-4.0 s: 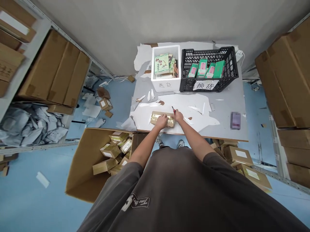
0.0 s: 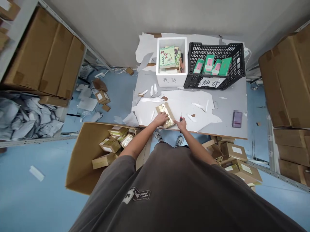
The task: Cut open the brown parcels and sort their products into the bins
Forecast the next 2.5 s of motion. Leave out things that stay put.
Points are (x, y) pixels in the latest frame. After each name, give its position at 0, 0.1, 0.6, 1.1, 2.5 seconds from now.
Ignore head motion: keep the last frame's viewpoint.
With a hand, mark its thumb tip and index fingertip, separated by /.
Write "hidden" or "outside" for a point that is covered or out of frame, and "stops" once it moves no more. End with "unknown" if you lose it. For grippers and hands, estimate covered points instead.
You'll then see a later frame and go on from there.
red utility knife: (181, 119) (180, 113) (180, 115) (178, 117) (186, 127)
right hand: (174, 121)/(179, 120) (172, 115)/(178, 115) (176, 115)/(178, 116) (175, 118)/(176, 118) (178, 124)/(182, 126)

